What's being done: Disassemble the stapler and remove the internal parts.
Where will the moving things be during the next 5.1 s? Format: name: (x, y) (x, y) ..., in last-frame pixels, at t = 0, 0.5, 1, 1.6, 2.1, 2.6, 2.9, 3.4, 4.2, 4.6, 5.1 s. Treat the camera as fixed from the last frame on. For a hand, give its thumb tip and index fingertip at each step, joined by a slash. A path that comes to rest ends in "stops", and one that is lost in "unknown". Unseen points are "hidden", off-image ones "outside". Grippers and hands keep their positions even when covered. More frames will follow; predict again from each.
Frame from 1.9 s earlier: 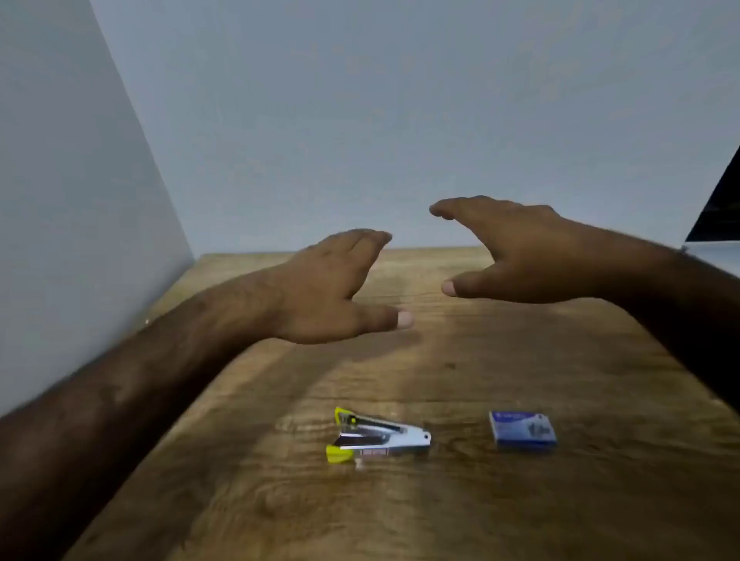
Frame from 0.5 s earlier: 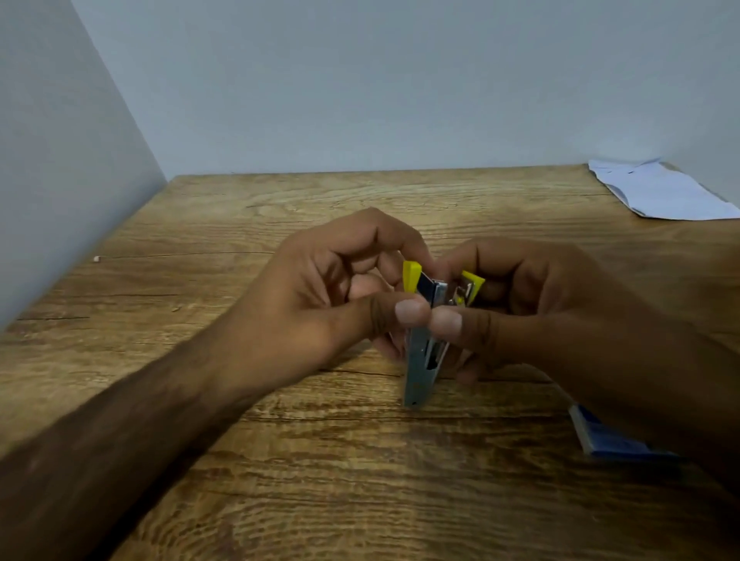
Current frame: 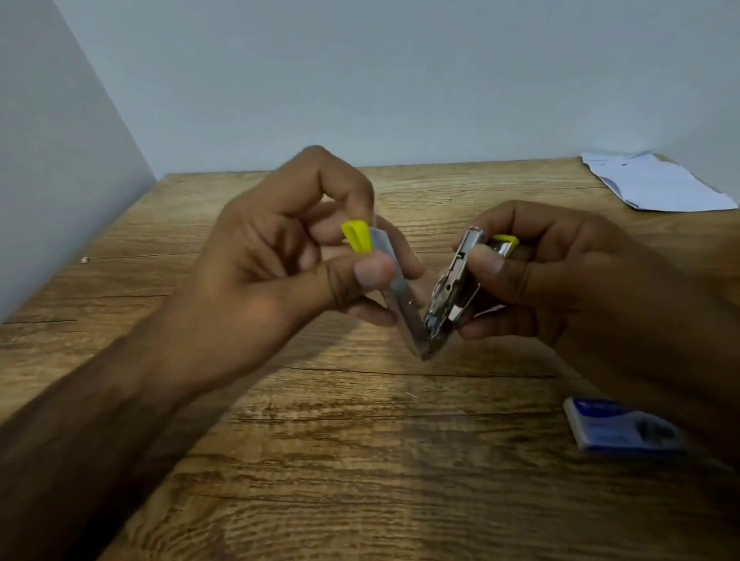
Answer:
metal stapler with yellow tips: (430, 310) (390, 345) (382, 362) (416, 354) (409, 353) (414, 361) (417, 352) (423, 331) (430, 282) (437, 280) (434, 237)
short strip of staples: hidden hidden hidden hidden hidden (450, 349) (450, 349) (457, 294) (464, 243) (447, 289) hidden
left hand: (389, 261)/(359, 234) (320, 331)/(322, 281) (309, 394)/(346, 350) (430, 366)/(472, 328) (444, 360)/(453, 350) (390, 350)/(400, 341) (404, 341)/(437, 338) (413, 336)/(428, 340) (416, 294)/(437, 287) (419, 296)/(439, 286) (407, 265)/(436, 233)
right hand: (473, 264)/(460, 258) (463, 344)/(444, 297) (443, 375)/(428, 334) (461, 379)/(448, 334) (465, 374)/(459, 337) (459, 378)/(455, 344) (459, 359)/(445, 320) (450, 292)/(448, 263) (483, 234)/(510, 137) (475, 251)/(469, 165) (452, 304)/(411, 290)

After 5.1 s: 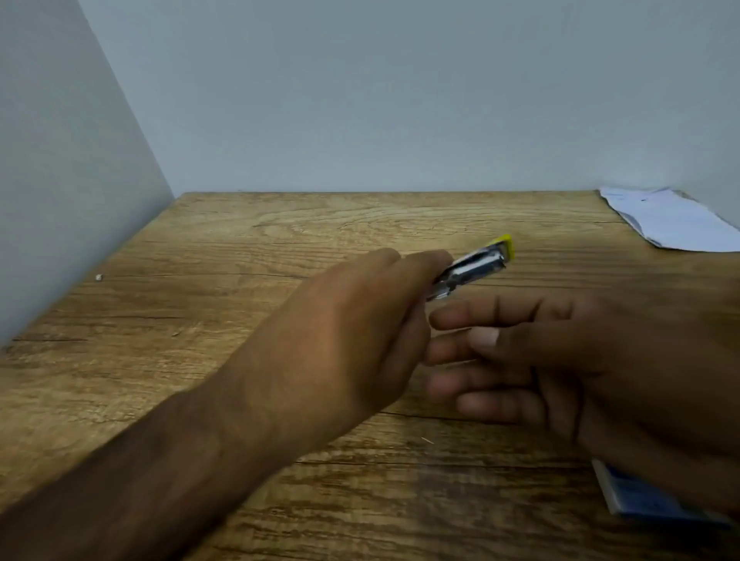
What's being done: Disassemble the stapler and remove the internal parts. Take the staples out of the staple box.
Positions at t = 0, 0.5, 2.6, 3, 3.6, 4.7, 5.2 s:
metal stapler with yellow tips: (457, 275) (504, 293) hidden (411, 408) (406, 424) (413, 412) (413, 412)
left hand: (429, 304)/(458, 269) (435, 340)/(492, 279) unknown

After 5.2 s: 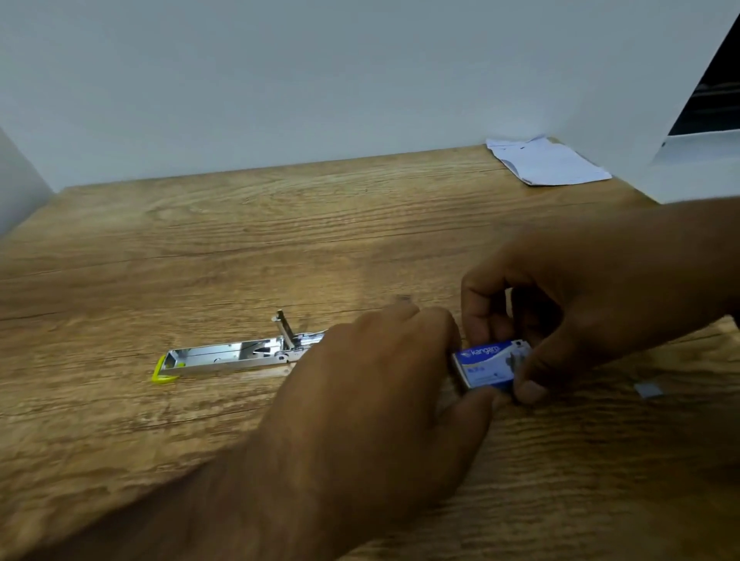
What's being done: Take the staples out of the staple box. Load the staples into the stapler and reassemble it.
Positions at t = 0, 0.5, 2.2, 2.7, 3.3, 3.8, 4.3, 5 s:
blue staple box: hidden hidden (474, 373) (468, 376) (454, 373) (495, 364) (503, 358) (503, 358)
short strip of staples: hidden hidden hidden hidden hidden (453, 302) (419, 264) (318, 300)

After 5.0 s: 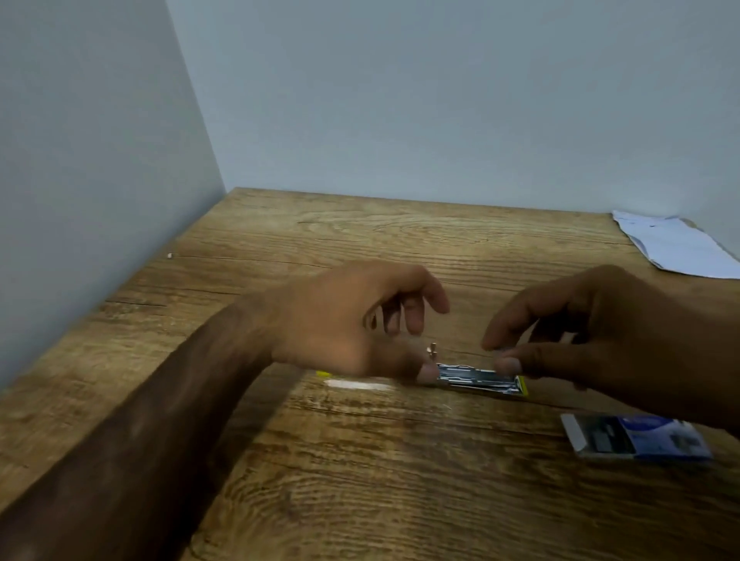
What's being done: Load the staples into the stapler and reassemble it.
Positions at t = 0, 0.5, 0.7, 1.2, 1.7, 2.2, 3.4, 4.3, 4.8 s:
metal stapler with yellow tips: (442, 375) (434, 372) (434, 372) (436, 374) (437, 374) (447, 372) (478, 364) (451, 361) (443, 332)
short strip of staples: (495, 353) (456, 369) (458, 367) (451, 375) (460, 378) (500, 375) hidden hidden hidden
left hand: (437, 370)/(448, 316) (437, 391)/(433, 371) (437, 390)/(431, 370) (437, 391)/(431, 370) (438, 393)/(432, 372) (441, 395)/(429, 372) (461, 366)/(468, 358) (463, 378)/(474, 358) (417, 346)/(417, 336)
right hand: (501, 372)/(474, 340) (447, 386)/(436, 363) (448, 388)/(436, 360) (444, 396)/(433, 368) (470, 400)/(438, 370) (524, 392)/(495, 383) (481, 387)/(479, 363) (485, 383)/(486, 361) (503, 350)/(498, 332)

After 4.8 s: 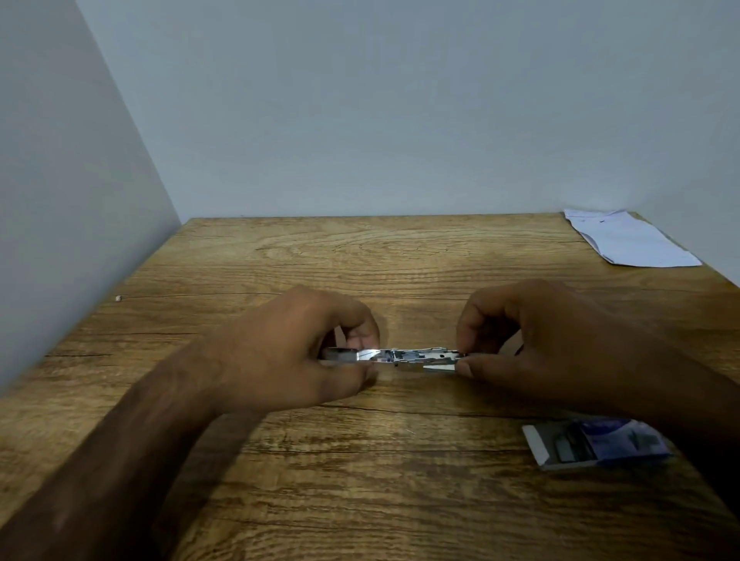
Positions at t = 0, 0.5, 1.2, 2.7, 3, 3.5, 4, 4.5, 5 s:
metal stapler with yellow tips: (393, 357) (401, 369) (428, 364) (427, 320) (427, 307) (407, 300) (409, 368) (410, 393) (410, 401)
left hand: (374, 371)/(373, 360) (385, 364)/(397, 319) (433, 377)/(436, 356) (445, 342)/(436, 348) (436, 319)/(420, 320) (439, 325)/(414, 307) (427, 394)/(398, 349) (431, 422)/(407, 373) (502, 314)/(491, 287)
right hand: (459, 368)/(454, 348) (447, 378)/(444, 367) (445, 395)/(450, 368) (432, 324)/(417, 291) (452, 298)/(433, 256) (423, 351)/(409, 277) (432, 397)/(407, 348) (439, 417)/(407, 370) (557, 268)/(555, 226)

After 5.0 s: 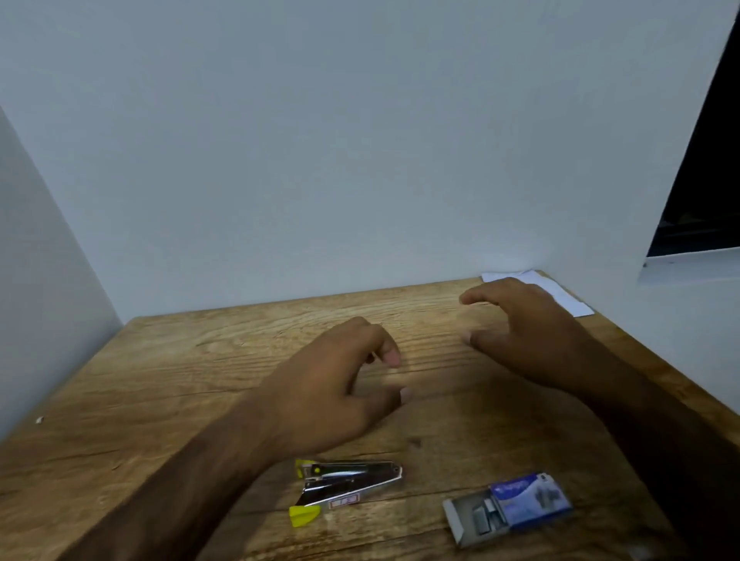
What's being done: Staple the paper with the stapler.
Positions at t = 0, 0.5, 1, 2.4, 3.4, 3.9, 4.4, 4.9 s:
metal stapler with yellow tips: (345, 486) (345, 486) (345, 486) (345, 486) (369, 436) (406, 404) (407, 418) (402, 412)
white paper: (546, 289) (546, 289) (531, 292) (348, 375) (334, 370) (335, 359) (358, 348) (351, 325)
left hand: (410, 391)/(400, 365) (528, 334)/(523, 288) (529, 335)/(514, 336) (337, 423)/(328, 407) (318, 428)/(320, 423) (327, 395)/(323, 397) (330, 385)/(321, 374) (350, 389)/(353, 389)
right hand: (464, 336)/(458, 298) (530, 332)/(540, 294) (534, 327)/(534, 319) (384, 406)/(365, 399) (346, 465)/(333, 428) (362, 395)/(341, 388) (357, 357)/(338, 418) (348, 357)/(352, 409)

